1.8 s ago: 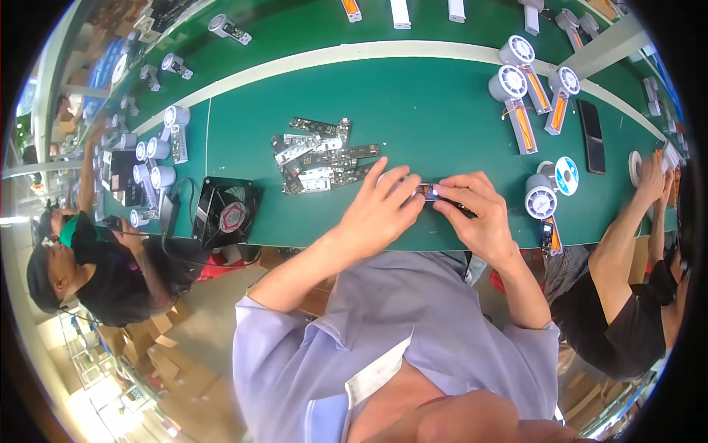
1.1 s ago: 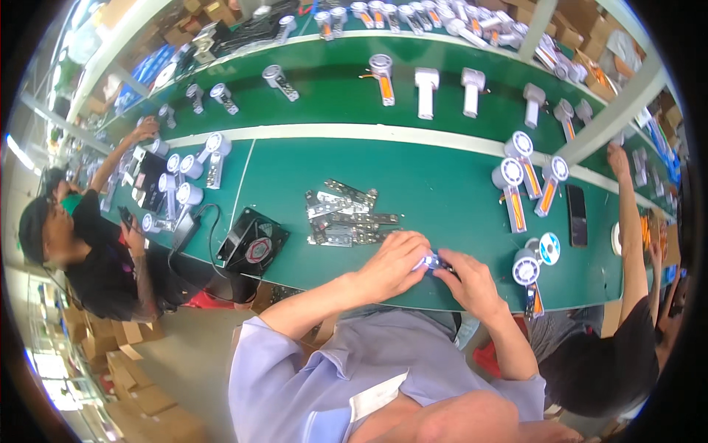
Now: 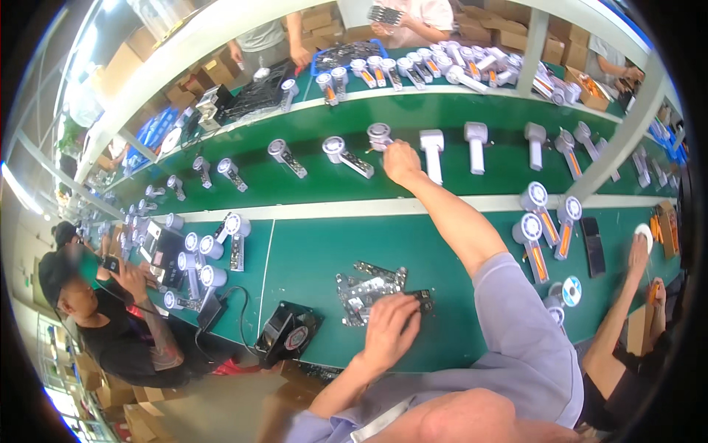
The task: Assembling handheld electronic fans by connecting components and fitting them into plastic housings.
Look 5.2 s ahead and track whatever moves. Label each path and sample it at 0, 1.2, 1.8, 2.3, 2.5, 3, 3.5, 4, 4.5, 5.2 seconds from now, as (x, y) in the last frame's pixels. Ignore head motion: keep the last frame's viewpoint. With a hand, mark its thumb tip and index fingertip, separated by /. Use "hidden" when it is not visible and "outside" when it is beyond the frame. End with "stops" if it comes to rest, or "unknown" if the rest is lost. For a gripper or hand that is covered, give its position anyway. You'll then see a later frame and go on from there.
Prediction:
lavender handheld fan housing: (384, 144) (501, 218) stops
lavender handheld fan housing: (433, 153) (426, 181) (458, 230) stops
lavender handheld fan housing: (476, 146) (456, 143) (498, 240) (493, 266) (494, 268) (495, 269) (499, 266) (466, 332) (465, 329) (461, 327)
narrow dark circuit board: hidden hidden hidden hidden hidden hidden (387, 285) (455, 322) (491, 326) (489, 331)
left hand: (409, 316)/(408, 304) (431, 207)/(427, 210) (457, 247)/(451, 240) (453, 278)/(449, 258) (405, 289)/(405, 273) (380, 279)/(381, 271) (389, 286)/(383, 273) (431, 335)/(432, 321) (445, 344)/(458, 334) (453, 341)/(460, 335)
right hand: (374, 158)/(383, 155) (444, 161)/(457, 155) (499, 264)/(511, 254) (489, 291)/(502, 272) (490, 291)/(503, 266) (474, 298)/(477, 284) (497, 287)/(506, 267) (477, 343)/(483, 319) (485, 328)/(484, 309) (476, 334)/(477, 315)

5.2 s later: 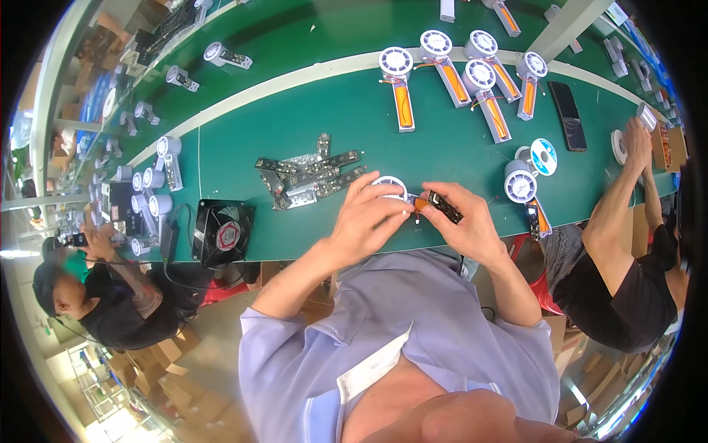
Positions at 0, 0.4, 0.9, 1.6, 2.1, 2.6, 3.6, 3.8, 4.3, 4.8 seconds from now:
left hand: (401, 217)/(407, 209) (416, 201)/(418, 195) (419, 199)/(421, 196) (422, 201)/(424, 197) (403, 223)/(413, 213) (418, 218)/(427, 208) (425, 202)/(425, 198) stops
right hand: (426, 209)/(427, 185) (434, 202)/(434, 186) (433, 201)/(435, 186) (434, 202)/(435, 188) (439, 191)/(441, 182) (441, 194)/(441, 179) (439, 205)/(440, 190) (439, 205)/(441, 189) (438, 207)/(439, 188) (443, 210)/(441, 188)

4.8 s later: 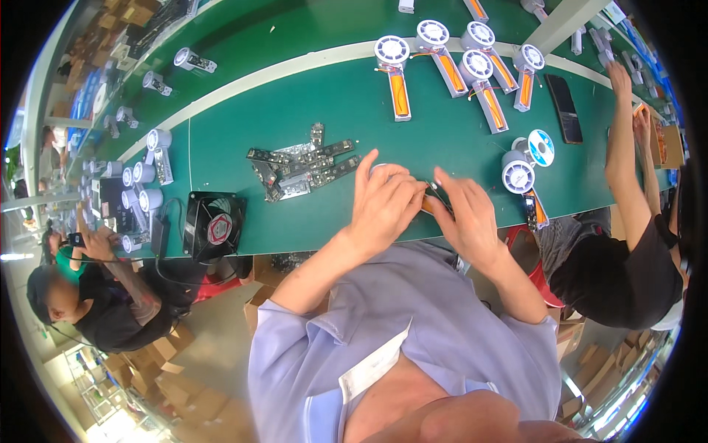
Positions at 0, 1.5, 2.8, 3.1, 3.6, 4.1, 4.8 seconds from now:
lavender handheld fan housing: (410, 195) (415, 195) (256, 26) stops
lavender handheld fan housing: (406, 6) (406, 6) outside (399, 180) (404, 202) (416, 197) (424, 199)
narrow dark circuit board: (441, 197) (432, 197) (269, 31) stops
narrow dark circuit board: hidden hidden (315, 134) (286, 129) (363, 136) (469, 160) (462, 209)
left hand: (417, 195)/(420, 190) (404, 204)/(411, 187) (325, 135)/(315, 120) (277, 128)/(271, 123) (370, 154)/(368, 145) (399, 215)/(411, 202) (419, 206)/(423, 200)
right hand: (437, 203)/(435, 179) (431, 211)/(431, 191) outside (414, 190)/(413, 153) (387, 163)/(378, 134) (458, 167)/(462, 152) (452, 210)/(449, 186)

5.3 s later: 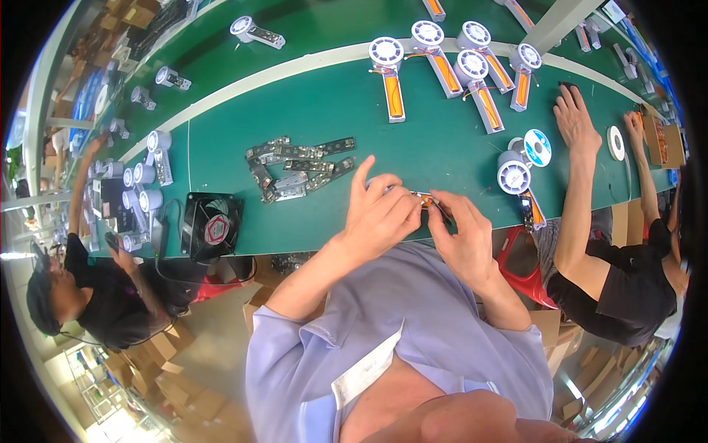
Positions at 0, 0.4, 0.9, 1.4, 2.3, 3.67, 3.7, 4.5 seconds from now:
narrow dark circuit board: (445, 212) (439, 216) (432, 209) (428, 205) (441, 206) stops
left hand: (414, 206)/(415, 202) (416, 206)/(414, 202) (412, 208)/(419, 199) (413, 207)/(419, 199) (414, 198)/(417, 191) (415, 200)/(416, 195) (415, 200)/(416, 196) (396, 213)/(405, 201)

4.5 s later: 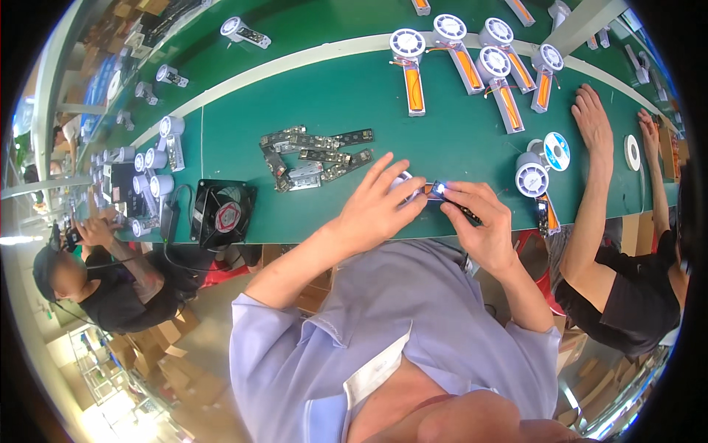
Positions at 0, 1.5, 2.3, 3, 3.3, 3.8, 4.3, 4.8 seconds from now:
lavender handheld fan housing: (421, 189) (265, 18) (246, 20) stops
lavender handheld fan housing: (420, 6) (420, 6) outside (401, 197) (415, 190) (414, 193) (418, 194) hidden
narrow dark circuit board: (456, 204) (289, 21) (262, 18) stops
narrow dark circuit board: hidden hidden hidden (383, 154) (454, 175) (450, 191) stops
left hand: (409, 208)/(419, 197) (328, 156)/(318, 131) (316, 149)/(309, 140) (389, 160)/(386, 139) (379, 209)/(389, 172) (420, 192)/(417, 184) (420, 185)/(420, 180) (419, 183)/(422, 180)
right hand: (447, 209)/(447, 195) (325, 40)/(325, 34) outside (407, 191)/(390, 157) (447, 179)/(443, 146) (438, 189)/(440, 173) stops

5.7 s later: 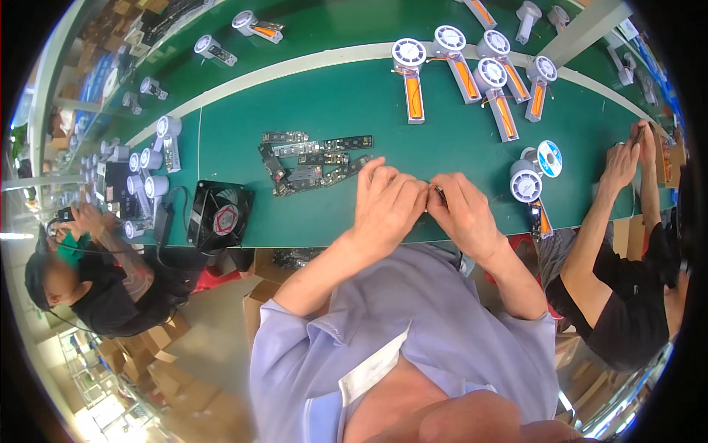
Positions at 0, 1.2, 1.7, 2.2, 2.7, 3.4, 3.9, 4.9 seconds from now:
narrow dark circuit board: (440, 196) (452, 206) (449, 207) (442, 202) stops
left hand: (418, 191)/(422, 188) (421, 204)/(420, 198) (421, 200)/(424, 194) (420, 193)/(423, 190) (421, 197)/(426, 191) (416, 193)/(419, 190) (405, 211)/(410, 200) (403, 207)/(411, 195)
right hand: (434, 195)/(435, 180) (443, 204)/(443, 184) (440, 204)/(442, 186) (438, 202)/(440, 184) (439, 201)/(440, 183) (437, 203)/(439, 185) (440, 212)/(440, 196) (438, 216)/(437, 201)

